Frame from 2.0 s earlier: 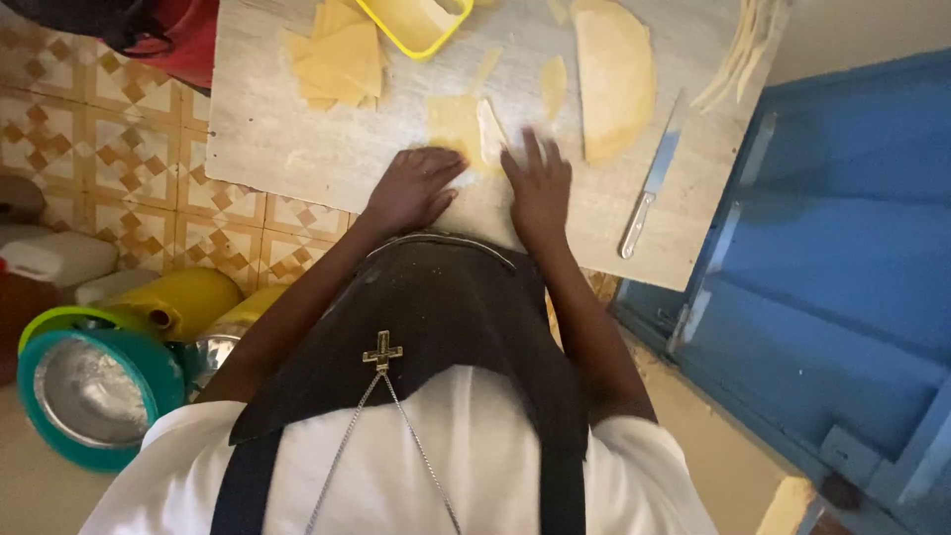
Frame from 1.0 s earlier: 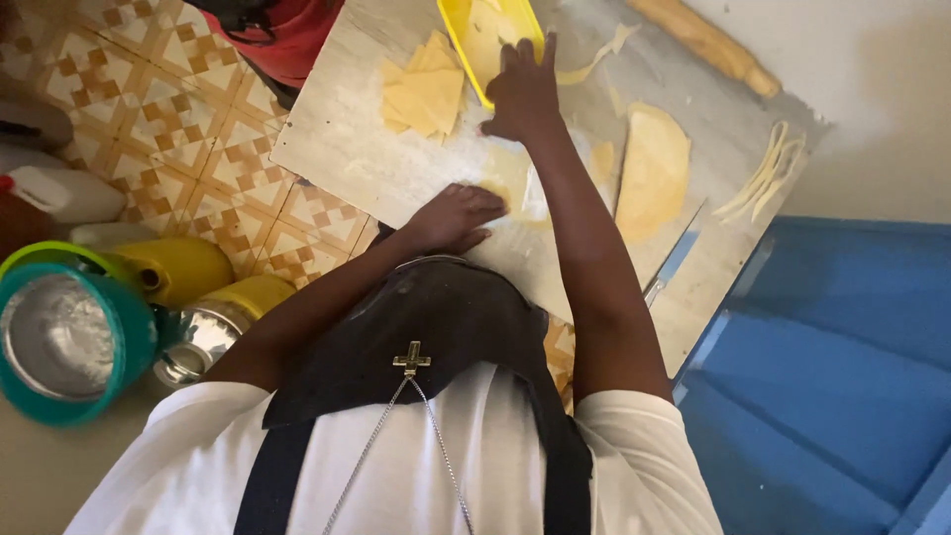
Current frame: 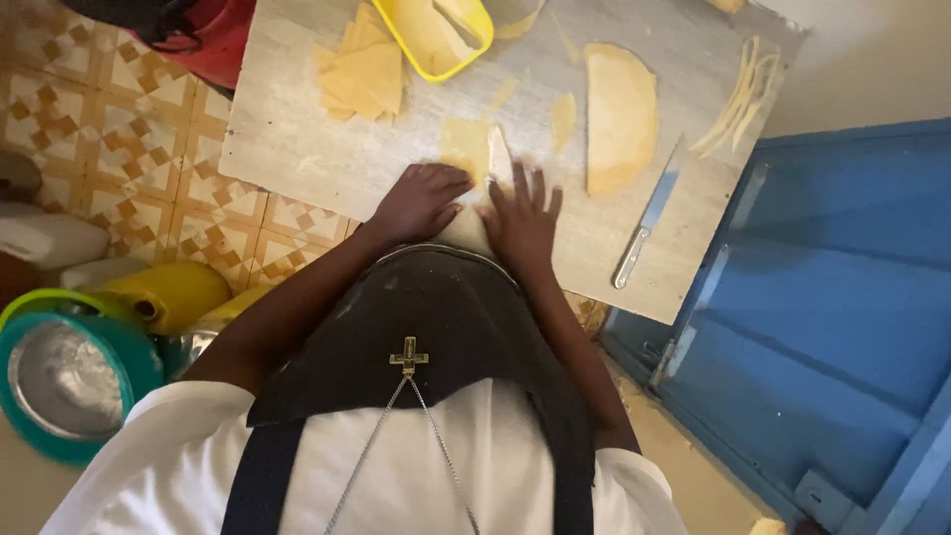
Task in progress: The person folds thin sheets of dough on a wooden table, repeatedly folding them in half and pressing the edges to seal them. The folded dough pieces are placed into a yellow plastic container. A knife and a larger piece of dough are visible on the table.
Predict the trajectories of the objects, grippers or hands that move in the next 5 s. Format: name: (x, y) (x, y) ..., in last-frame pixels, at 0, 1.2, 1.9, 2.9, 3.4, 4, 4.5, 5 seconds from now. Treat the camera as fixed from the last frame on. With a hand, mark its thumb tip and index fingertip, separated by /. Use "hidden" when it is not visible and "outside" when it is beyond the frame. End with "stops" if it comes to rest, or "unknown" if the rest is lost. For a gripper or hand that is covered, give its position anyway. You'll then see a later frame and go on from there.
thin dough sheet: (475, 152) (469, 150) (482, 155) (490, 160) (504, 156) (497, 159) stops
left hand: (459, 209)/(471, 186) (459, 209)/(470, 186) (463, 208)/(471, 186) (459, 132)/(457, 136) (497, 165)/(502, 158) (489, 163)/(506, 150) (488, 178)/(505, 152) (487, 178)/(508, 152)
right hand: (479, 208)/(489, 180) (483, 169)/(496, 135) (491, 213)/(504, 194) (527, 198)/(547, 173) (512, 167)/(535, 154) (517, 163)/(541, 144) (520, 169)/(553, 144) (489, 179)/(515, 143)

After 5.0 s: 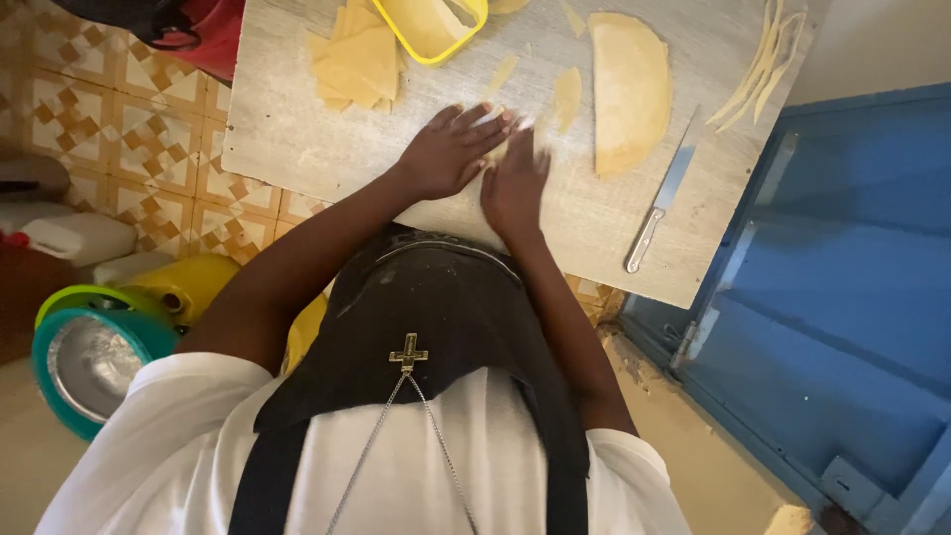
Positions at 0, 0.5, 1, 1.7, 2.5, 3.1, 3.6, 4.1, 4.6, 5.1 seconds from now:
thin dough sheet: (498, 146) (502, 140) (470, 160) (386, 78) (364, 58) stops
thin dough sheet: (630, 91) (630, 91) (630, 91) (630, 91) (626, 89) (614, 94) (482, 144) (490, 168) (482, 136) (483, 139)
left hand: (487, 161)/(508, 133) (485, 128)/(495, 130) (469, 153)/(449, 163) (329, 62)/(357, 56) (332, 150)/(325, 119) (369, 153)/(370, 136) (500, 137)/(502, 126) (479, 163)/(483, 148) (443, 141)/(434, 109) (439, 173)/(435, 152)
right hand: (490, 162)/(515, 122) (505, 150)/(531, 111) (478, 163)/(511, 110) (417, 132)/(438, 75) (660, 110)/(691, 87) (640, 99)/(679, 91) (503, 155)/(549, 99) (510, 148)/(530, 116) (523, 137)/(559, 107) (521, 124)/(559, 90)

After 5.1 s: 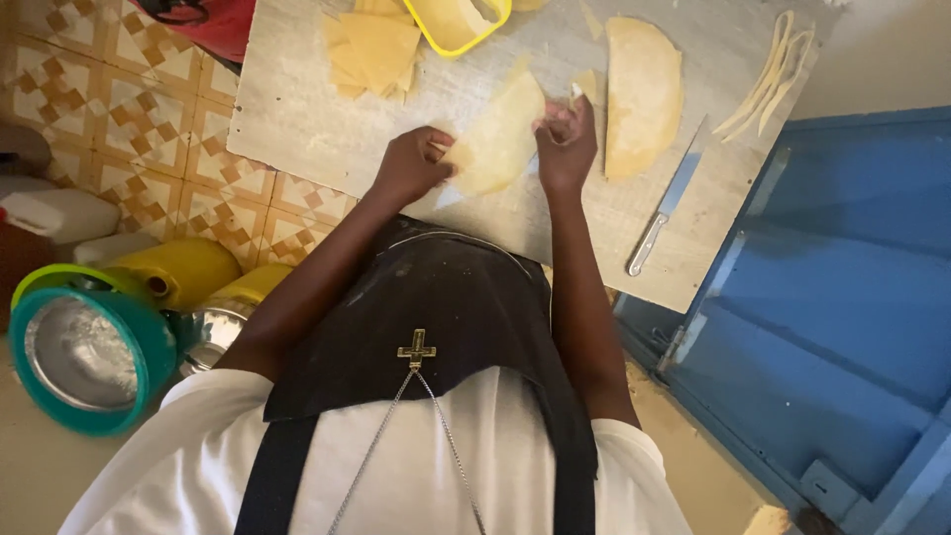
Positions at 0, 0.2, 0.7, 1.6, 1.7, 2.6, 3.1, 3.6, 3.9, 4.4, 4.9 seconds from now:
thin dough sheet: (498, 137) (500, 133) (521, 146) (526, 121) (527, 123) (542, 146) (541, 144) (543, 149) (539, 146) (557, 165) (495, 133)
kitchen knife: (669, 201) (669, 201) (680, 186) (589, 199) (578, 201) (576, 169) (565, 204) (593, 224) (676, 196) (663, 192) (663, 192)
left hand: (455, 169)/(451, 147) (449, 157)/(446, 143) (507, 165)/(489, 171) (522, 167)/(518, 164) (515, 193)/(510, 193) (549, 111)/(556, 111) (553, 114)/(560, 110) (544, 117)/(560, 89) (540, 117)/(544, 98) (542, 138)/(546, 138) (477, 189)/(482, 175)
right hand: (539, 124)/(579, 93) (560, 131)/(595, 110) (648, 228)/(682, 209) (576, 214)/(596, 194) (578, 209)/(594, 191) (583, 207)/(592, 177) (562, 255)/(575, 227) (590, 255)/(603, 232) (650, 240)/(678, 221) (591, 189)/(611, 171) (529, 175)/(556, 164)

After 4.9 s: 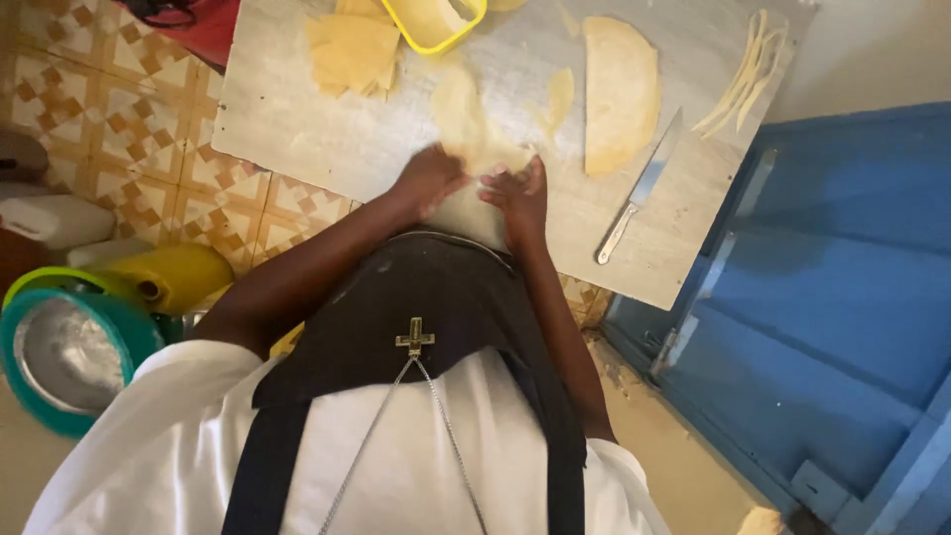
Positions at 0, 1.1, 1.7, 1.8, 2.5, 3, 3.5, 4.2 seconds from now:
thin dough sheet: (470, 126) (460, 126) (448, 126) (448, 125) (450, 138) (451, 138) (450, 138) (448, 125)
left hand: (457, 185)/(462, 172) (425, 126)/(419, 104) (431, 182)/(443, 162) (434, 185)/(444, 164) (432, 186)/(442, 164) (425, 178)/(437, 161) stops
right hand: (504, 168)/(533, 159) (492, 124)/(528, 99) (460, 155)/(469, 131) (456, 156)/(465, 133) (403, 91)/(435, 34) (363, 24)/(429, 40) (447, 44)/(449, 89) (459, 161)/(471, 132)

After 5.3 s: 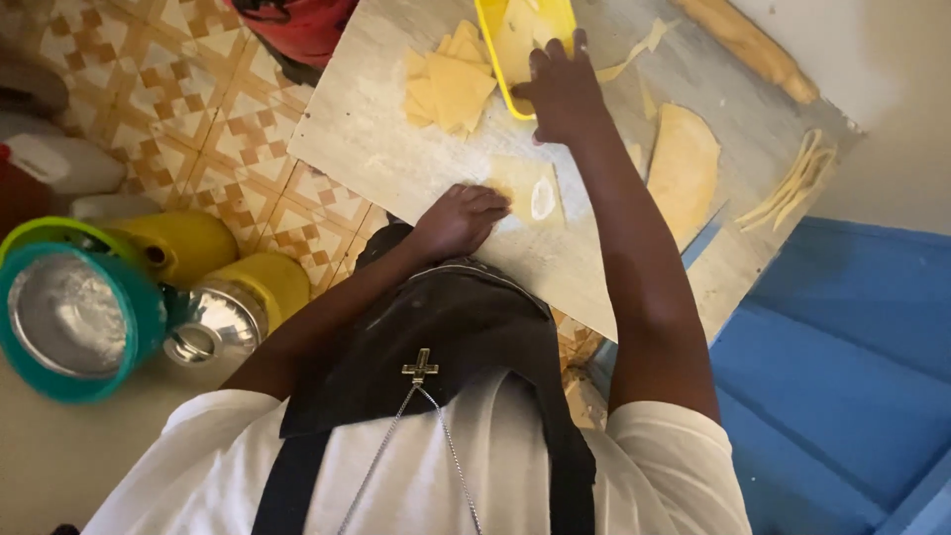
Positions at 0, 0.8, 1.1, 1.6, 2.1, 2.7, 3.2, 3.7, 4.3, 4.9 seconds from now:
thin dough sheet: (528, 192) (528, 189) (526, 189) (524, 191) (522, 192) (524, 192) (528, 194) (532, 192) (551, 195) (546, 199)
left hand: (492, 222)/(507, 214) (496, 224)/(508, 217) (499, 226)/(511, 217) (496, 227)/(509, 219) (496, 226)/(509, 218) (494, 225)/(507, 216) (505, 224)/(510, 215) (502, 183)/(500, 153) (547, 210)/(546, 201) (544, 207)/(558, 192)
right hand: (532, 143)/(515, 97) (555, 224)/(561, 199) (553, 229)/(556, 200) (564, 230)/(553, 194) (561, 217)/(552, 184) (568, 238)/(556, 207) (559, 242)/(545, 222) (561, 230)/(582, 209) (576, 212)/(599, 196) (563, 215)/(588, 195)

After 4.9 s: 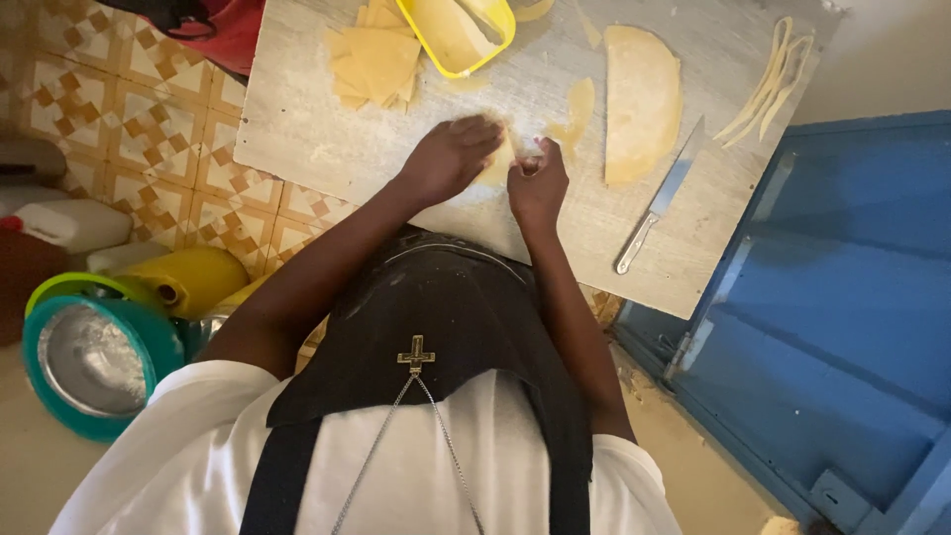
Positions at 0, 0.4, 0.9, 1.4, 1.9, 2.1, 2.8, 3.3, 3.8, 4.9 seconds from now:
thin dough sheet: (496, 153) (502, 161) (512, 155) (465, 173) (423, 153) (409, 101) (379, 63) stops
thin dough sheet: (643, 103) (643, 103) (643, 103) (643, 103) (643, 103) (643, 103) (638, 102) (638, 98) (637, 112) (517, 143)
left hand: (491, 159)/(503, 141) (490, 171)/(505, 146) (500, 148)/(510, 138) (449, 167)/(452, 163) (392, 149)/(404, 145) (369, 88)/(388, 79) (349, 79)/(349, 58) (362, 124)/(366, 113) (371, 147)/(389, 145) (513, 189)/(525, 164)
right hand: (517, 166)/(541, 140) (521, 175)/(541, 140) (506, 175)/(543, 135) (468, 172)/(502, 127) (430, 158)/(457, 96) (432, 121)/(450, 57) (666, 122)/(711, 88) (669, 119)/(720, 92) (667, 109)/(706, 84) (527, 150)/(590, 119)

